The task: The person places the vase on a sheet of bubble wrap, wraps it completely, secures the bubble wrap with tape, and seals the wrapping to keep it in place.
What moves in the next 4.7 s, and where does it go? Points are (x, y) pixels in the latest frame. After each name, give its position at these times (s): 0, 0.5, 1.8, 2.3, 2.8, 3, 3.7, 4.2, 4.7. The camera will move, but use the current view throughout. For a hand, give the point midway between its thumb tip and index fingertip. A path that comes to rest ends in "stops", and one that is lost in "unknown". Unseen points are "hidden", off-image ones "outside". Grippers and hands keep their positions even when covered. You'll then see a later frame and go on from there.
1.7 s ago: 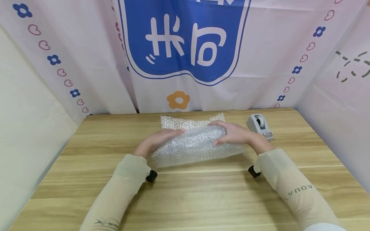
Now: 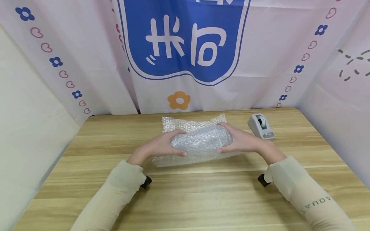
bubble-wrapped vase: (200, 141) (200, 141) (198, 145) (198, 145) (198, 145) stops
left hand: (182, 143) (181, 141) (178, 141) (178, 137) (179, 140) (179, 139) (178, 138) stops

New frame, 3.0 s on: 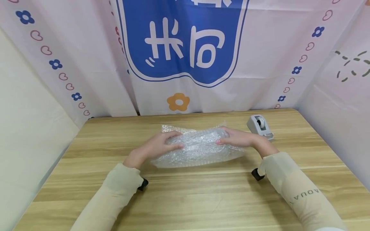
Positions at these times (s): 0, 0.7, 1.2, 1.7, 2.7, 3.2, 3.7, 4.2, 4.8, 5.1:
right hand: (212, 133) (209, 139) (209, 142) (208, 140) (206, 133) (206, 130) (209, 135) (210, 138) stops

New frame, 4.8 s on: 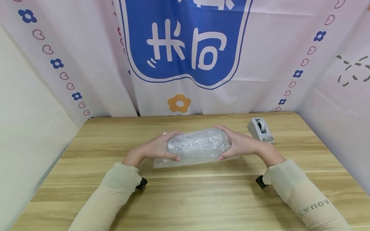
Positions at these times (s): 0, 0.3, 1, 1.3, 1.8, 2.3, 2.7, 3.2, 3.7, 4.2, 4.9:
right hand: (210, 141) (211, 141) (210, 140) (210, 139) (209, 140) (209, 147) (209, 146) (209, 146) (209, 148) (209, 150) (209, 144)

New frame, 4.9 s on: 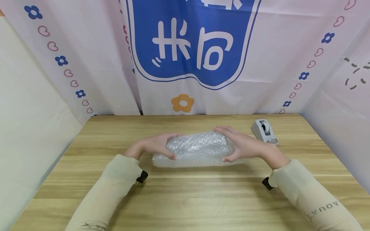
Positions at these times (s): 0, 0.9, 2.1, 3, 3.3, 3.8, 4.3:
left hand: (176, 146) (177, 147) (175, 155) (174, 148) stops

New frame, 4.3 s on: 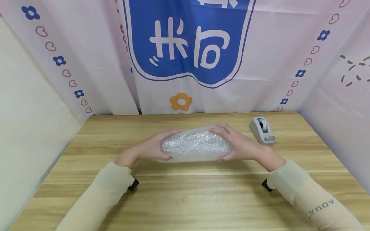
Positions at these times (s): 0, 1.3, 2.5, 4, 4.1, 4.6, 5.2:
left hand: (173, 144) (175, 154) (174, 148) (178, 152) (177, 151) (179, 150) (178, 147)
right hand: (210, 145) (209, 146) (208, 140) (208, 141) (208, 140) (210, 141) (210, 138)

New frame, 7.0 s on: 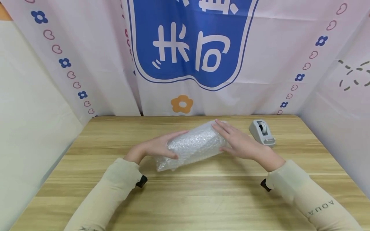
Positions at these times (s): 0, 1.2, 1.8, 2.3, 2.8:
left hand: (178, 143) (176, 148) (189, 148) (192, 146) (192, 146)
right hand: (211, 137) (210, 135) (211, 132) (210, 131) (216, 125)

